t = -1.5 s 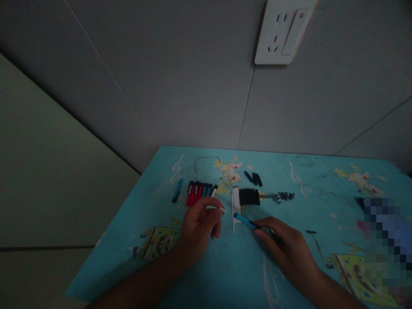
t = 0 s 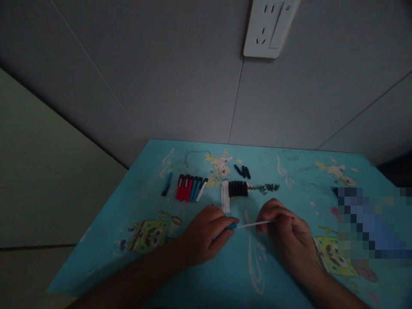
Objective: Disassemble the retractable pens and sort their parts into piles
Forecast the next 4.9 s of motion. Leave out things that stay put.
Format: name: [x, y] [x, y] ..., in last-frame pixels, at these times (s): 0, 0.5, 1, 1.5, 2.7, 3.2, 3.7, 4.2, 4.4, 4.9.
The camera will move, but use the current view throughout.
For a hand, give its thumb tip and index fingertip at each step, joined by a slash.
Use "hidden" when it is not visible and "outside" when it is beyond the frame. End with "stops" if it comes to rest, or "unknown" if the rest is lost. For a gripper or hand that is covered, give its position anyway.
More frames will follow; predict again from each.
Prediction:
white ink refill: [254, 224] [251, 227] [244, 219] [245, 220] [233, 200] [234, 203] [235, 204] [235, 206] [234, 210] [229, 205]
left hand: [231, 233]/[238, 224] [231, 234]/[239, 223] [228, 229]/[234, 219] [228, 229]/[237, 222] [215, 206]/[226, 201] [215, 208]/[228, 202] [216, 210]/[228, 204] [217, 211]/[229, 205] [220, 216]/[233, 209] [218, 211]/[232, 205]
right hand: [281, 217]/[264, 221] [249, 227]/[235, 222] [244, 220]/[242, 207] [247, 223]/[245, 205] [250, 204]/[243, 202] [250, 206]/[244, 205] [251, 207]/[245, 207] [252, 210]/[244, 210] [247, 214]/[240, 209] [254, 199]/[248, 194]

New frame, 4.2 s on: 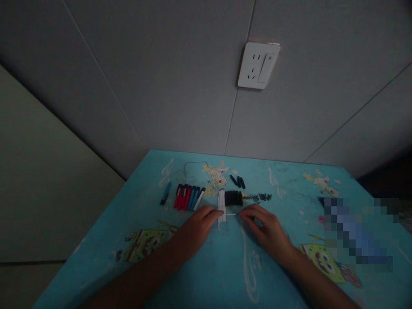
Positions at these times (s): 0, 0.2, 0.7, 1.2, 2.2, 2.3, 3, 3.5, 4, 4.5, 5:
white ink refill: [230, 215] [230, 219] [225, 214] [224, 207] hidden hidden hidden hidden hidden hidden hidden
black pen grip: [239, 182] [239, 182] [239, 182] [240, 192] [242, 219] [242, 219] [241, 219] [234, 226] [224, 240] [229, 236] [230, 230]
right hand: [246, 218]/[239, 218] [241, 222]/[235, 218] [248, 208]/[243, 203] [234, 179]/[235, 180] [246, 226]/[239, 218] [245, 226]/[238, 218] [246, 226]/[239, 219] [240, 233]/[234, 228] [228, 247]/[228, 241] [234, 242]/[232, 239] [235, 236]/[233, 234]

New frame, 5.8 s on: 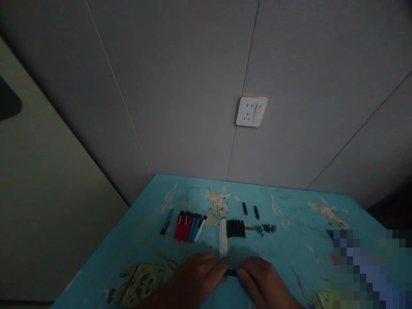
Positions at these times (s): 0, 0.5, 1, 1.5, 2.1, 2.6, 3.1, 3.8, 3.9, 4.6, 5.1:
blue pen barrel: hidden hidden hidden hidden hidden hidden [220, 256] [217, 254] [219, 254] [225, 265] [225, 253]
black pen grip: [232, 273] [234, 274] [232, 278] [232, 275] [231, 274] [233, 274] [228, 254] [227, 253] [228, 254] [233, 266] [240, 257]
silver pen tip: hidden hidden hidden hidden hidden hidden [264, 232] [244, 251] [243, 252] [243, 267] [248, 260]
left hand: [224, 280]/[228, 271] [224, 277]/[234, 272] [225, 280]/[232, 271] [223, 281]/[229, 274] [224, 275]/[232, 270] [222, 274]/[234, 274] [219, 262]/[223, 254] [218, 260]/[222, 253] [218, 261]/[223, 254] [223, 272]/[228, 264] [216, 250]/[218, 249]
right hand: [241, 274]/[241, 283] [240, 280]/[243, 286] [239, 286]/[238, 284] [240, 280]/[237, 280] [237, 279]/[237, 279] [239, 281]/[237, 277] [264, 241]/[260, 242] [249, 256]/[246, 254] [248, 257]/[245, 256] [242, 273]/[240, 270] [250, 268]/[245, 264]

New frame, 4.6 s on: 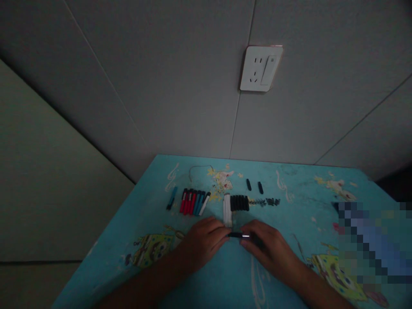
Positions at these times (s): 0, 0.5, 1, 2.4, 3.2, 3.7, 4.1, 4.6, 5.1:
blue pen barrel: [229, 234] [228, 225] [229, 221] [221, 226] [217, 224] [218, 223] [221, 220] [225, 222] [229, 216]
black pen grip: [236, 235] [243, 229] [246, 227] [223, 249] [222, 248] [225, 246] [236, 236] [246, 234] [244, 223]
silver pen tip: [246, 236] [251, 230] hidden [226, 262] [225, 261] [229, 258] [237, 248] [247, 237] [254, 227]
left hand: [227, 240]/[232, 234] [220, 222]/[222, 221] [215, 215]/[213, 215] [219, 220]/[214, 196] [217, 217]/[212, 196] [216, 218]/[207, 193] [215, 216]/[211, 197] [209, 213]/[211, 209] [211, 208]/[213, 208]
right hand: [245, 241]/[243, 238] [253, 237]/[249, 233] [253, 232]/[251, 239] [240, 245]/[237, 259] [239, 247]/[241, 263] [238, 251]/[236, 260] [239, 245]/[240, 250] [248, 238]/[245, 254] [250, 231]/[244, 226]

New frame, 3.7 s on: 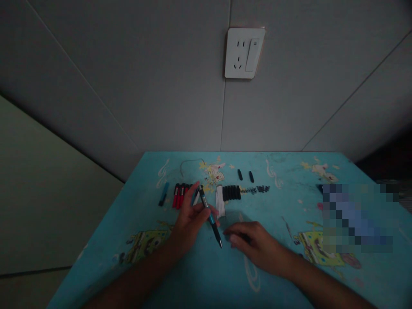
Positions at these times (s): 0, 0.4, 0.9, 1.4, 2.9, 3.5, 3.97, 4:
blue pen barrel: [209, 213] [212, 210] [214, 211] [219, 205] [283, 162] stops
black pen grip: [216, 233] [227, 223] [235, 220] [235, 210] hidden [287, 169] stops
silver pen tip: [220, 244] [228, 233] [237, 222] [244, 213] hidden [291, 174] stops
white pen barrel: [200, 192] [200, 192] [200, 192] [200, 192] [200, 192] [200, 191] [205, 204] [205, 204]
left hand: [209, 208]/[199, 186] [207, 207]/[203, 189] [201, 204]/[204, 200] [204, 199]/[206, 200] [203, 204]/[206, 204] [200, 203]/[202, 199] [205, 208]/[206, 199] [205, 209]/[206, 199]
right hand: [232, 237]/[230, 245] [232, 231]/[233, 236] [241, 224]/[238, 239] [242, 217]/[236, 214] [290, 169]/[293, 172] [221, 228]/[216, 219] [228, 226]/[225, 226] [228, 226]/[225, 226]

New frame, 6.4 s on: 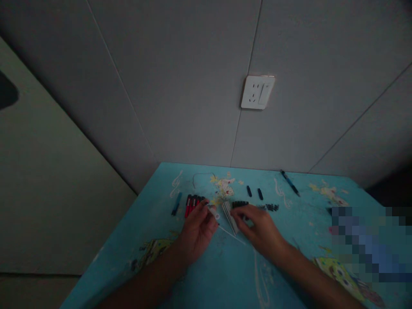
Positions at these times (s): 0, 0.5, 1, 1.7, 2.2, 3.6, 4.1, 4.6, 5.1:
white pen barrel: [210, 213] [217, 219] [216, 220] [228, 222] [227, 213] [238, 227] [222, 230] [230, 229] [233, 234]
white ink refill: [232, 235] [232, 235] [232, 235] [232, 235] [232, 235] [232, 235] [234, 236] [236, 237] [260, 214]
left hand: [208, 206]/[210, 204] [214, 217]/[218, 213] [213, 217]/[216, 212] [216, 220]/[216, 213] [217, 214]/[216, 210] [229, 232]/[231, 228] [228, 237]/[227, 230] [226, 233]/[232, 227] [228, 236]/[232, 230]
right hand: [236, 214]/[230, 212] [250, 233]/[243, 222] [250, 240]/[244, 232] [247, 244]/[240, 236] [253, 230]/[249, 226] [253, 233]/[247, 225] [240, 239]/[239, 240] [239, 237]/[241, 242] [262, 224]/[257, 220]

